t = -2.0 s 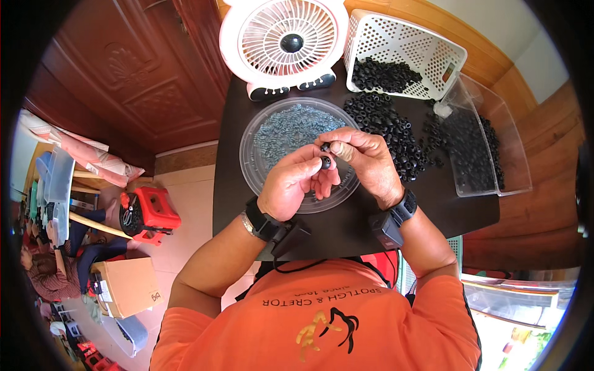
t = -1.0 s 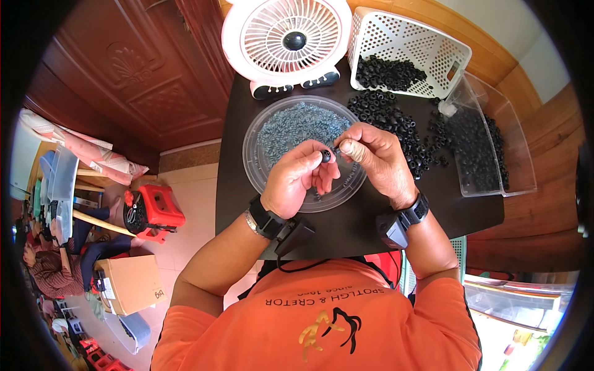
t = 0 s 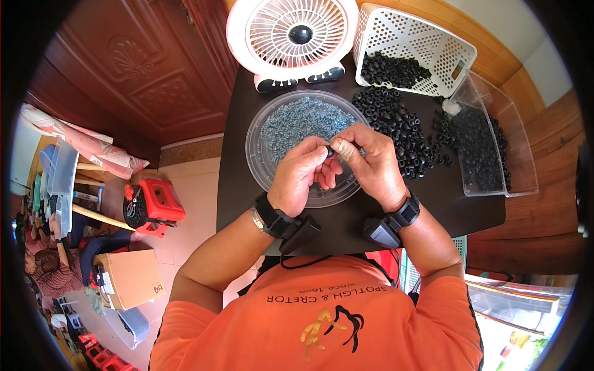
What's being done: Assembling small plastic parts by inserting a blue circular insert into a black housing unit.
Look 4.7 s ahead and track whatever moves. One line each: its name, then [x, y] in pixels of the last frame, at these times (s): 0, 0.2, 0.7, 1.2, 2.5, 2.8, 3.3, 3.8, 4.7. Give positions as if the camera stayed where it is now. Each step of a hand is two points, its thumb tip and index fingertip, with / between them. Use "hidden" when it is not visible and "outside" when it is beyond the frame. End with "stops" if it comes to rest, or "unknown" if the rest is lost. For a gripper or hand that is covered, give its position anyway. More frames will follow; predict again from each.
right hand: [337, 144]/[338, 142] [329, 156]/[330, 139] [326, 162]/[335, 137] [324, 171]/[331, 144] [326, 166]/[333, 137] [327, 162]/[333, 136] [324, 162]/[327, 144] [323, 163]/[325, 138] [329, 149]/[333, 145]

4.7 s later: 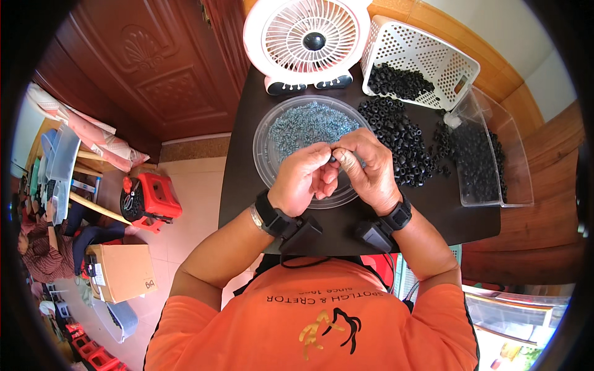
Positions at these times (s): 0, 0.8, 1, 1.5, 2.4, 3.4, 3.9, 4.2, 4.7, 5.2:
black plastic housing: [332, 158] [335, 154] [333, 155] [321, 144] [286, 118] [309, 216] [334, 222] [332, 219] [322, 241] [327, 250]
small black plastic cap: [334, 153] hidden hidden hidden hidden hidden hidden hidden [349, 210] [335, 230]
left hand: [323, 145]/[333, 164] [330, 146]/[336, 159] [327, 147]/[333, 160] [313, 136]/[323, 149] [278, 113]/[290, 125] [300, 213]/[312, 217] [330, 219]/[338, 222] [319, 212]/[336, 221] [307, 233]/[327, 243] [311, 245]/[334, 251]
right hand: [336, 153]/[340, 149] [348, 143]/[345, 152] [345, 144]/[347, 151] [369, 129]/[368, 128] [360, 82]/[363, 82] [334, 198]/[335, 193] [343, 220]/[349, 218] [357, 202]/[348, 195] [358, 213]/[348, 203] [344, 233]/[337, 226]

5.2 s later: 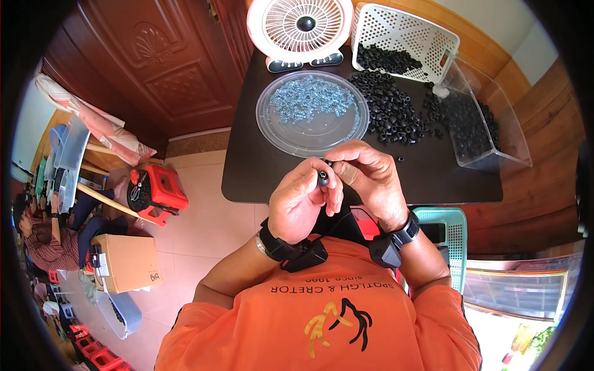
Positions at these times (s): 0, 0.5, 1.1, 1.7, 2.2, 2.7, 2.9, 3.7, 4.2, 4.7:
black plastic housing: [322, 178] [326, 176] [324, 176] [323, 167] [327, 170] [327, 171] [325, 165] [341, 182] hidden hidden
small black plastic cap: [329, 164] [334, 156] [329, 160] [327, 161] [327, 161] [327, 161] [327, 161] [340, 174] hidden hidden
left hand: [307, 170]/[329, 182] [313, 167]/[330, 179] [311, 167]/[327, 180] [309, 159]/[327, 166] [316, 162]/[330, 171] [317, 164]/[330, 174] [317, 165]/[330, 173] [329, 174]/[350, 190] [328, 173]/[347, 182] [320, 167]/[337, 176]
right hand: [339, 167]/[331, 158] [340, 158]/[333, 149] [338, 154]/[329, 155] [335, 152]/[332, 159] [332, 156]/[334, 163] [333, 161]/[340, 161] [330, 170]/[335, 161] [336, 189]/[345, 167] [353, 177]/[362, 158] [437, 119]/[439, 114]

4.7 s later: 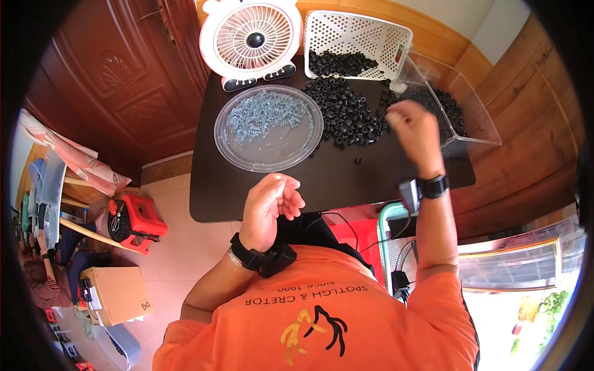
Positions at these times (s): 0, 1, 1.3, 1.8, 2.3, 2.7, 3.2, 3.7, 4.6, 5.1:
black plastic housing: hidden [302, 179] [284, 181] [257, 179] [261, 173] [270, 175] [283, 185] [281, 185] [290, 189] [279, 195]
small black plastic cap: [357, 160] [357, 160] [357, 160] [357, 160] [357, 160] [357, 160] [357, 160] hidden hidden [287, 180]
blue circular insert: hidden hidden hidden hidden [276, 147] [280, 164] [284, 184] [282, 183] [291, 187] [279, 194]
left hand: [276, 180]/[295, 186] [296, 181]/[305, 176] [275, 180]/[286, 182] [248, 180]/[260, 179] [251, 175]/[264, 175] [260, 178]/[280, 175] [275, 184]/[288, 187] [274, 184]/[283, 187] [282, 186]/[291, 190] [269, 195]/[285, 197]
right hand: [393, 115]/[394, 110] [312, 185]/[300, 167] [298, 182]/[289, 168] [273, 134]/[270, 133] [276, 147]/[272, 146] [277, 177]/[273, 170] [307, 182]/[302, 172] [362, 150]/[363, 149] [335, 158]/[334, 153] [296, 178]/[288, 171]

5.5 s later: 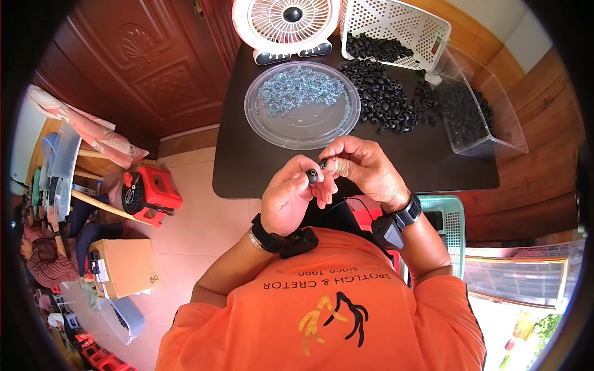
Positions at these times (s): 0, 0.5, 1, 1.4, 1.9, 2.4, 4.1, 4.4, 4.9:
black plastic housing: [312, 175] [314, 166] [319, 170] [321, 173] [325, 167] [336, 178] hidden hidden hidden
small black plastic cap: [324, 163] [324, 158] [324, 164] [323, 170] [326, 161] [336, 174] hidden hidden hidden
black plastic housing: hidden hidden hidden hidden hidden hidden hidden [346, 153] [322, 166]
left hand: [301, 175]/[317, 178] [304, 164]/[317, 167] [311, 169]/[321, 171] [316, 171]/[324, 175] [317, 166]/[325, 170] [324, 172]/[338, 187] [316, 166]/[329, 171] [330, 159]/[340, 155] [310, 163]/[327, 163]
right hand: [329, 162]/[323, 159] [332, 156]/[330, 158] [335, 162]/[334, 156] [334, 165]/[331, 158] [321, 178]/[330, 155] [328, 182]/[338, 171] [396, 102]/[391, 91] [353, 159]/[344, 138] [325, 175]/[321, 151]

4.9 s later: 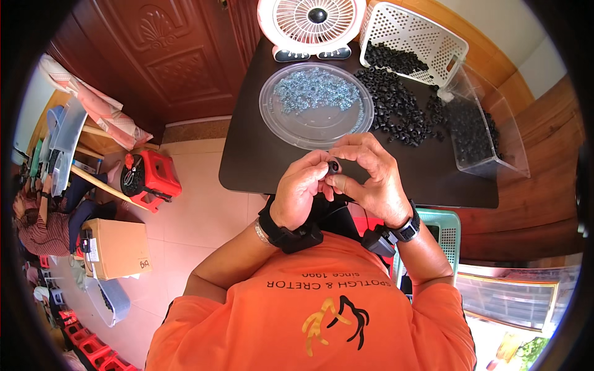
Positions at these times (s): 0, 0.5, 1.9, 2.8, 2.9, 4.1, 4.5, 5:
black plastic housing: [333, 167] [331, 170] [315, 158] [316, 157] [317, 157] [329, 162] [334, 164] [341, 174]
blue circular insert: hidden hidden hidden [338, 101] [337, 100] hidden hidden [343, 173]
small black plastic cap: hidden hidden hidden hidden hidden hidden [393, 137] [367, 139]
left hand: [321, 163]/[338, 165] [319, 166]/[337, 163] [307, 156]/[317, 159] unknown
right hand: [335, 176]/[335, 152] [331, 181]/[327, 160] [340, 124]/[336, 117] [338, 104]/[336, 106] [339, 101]/[337, 104] [333, 172]/[335, 156] [393, 141]/[398, 138] [374, 141]/[370, 136]

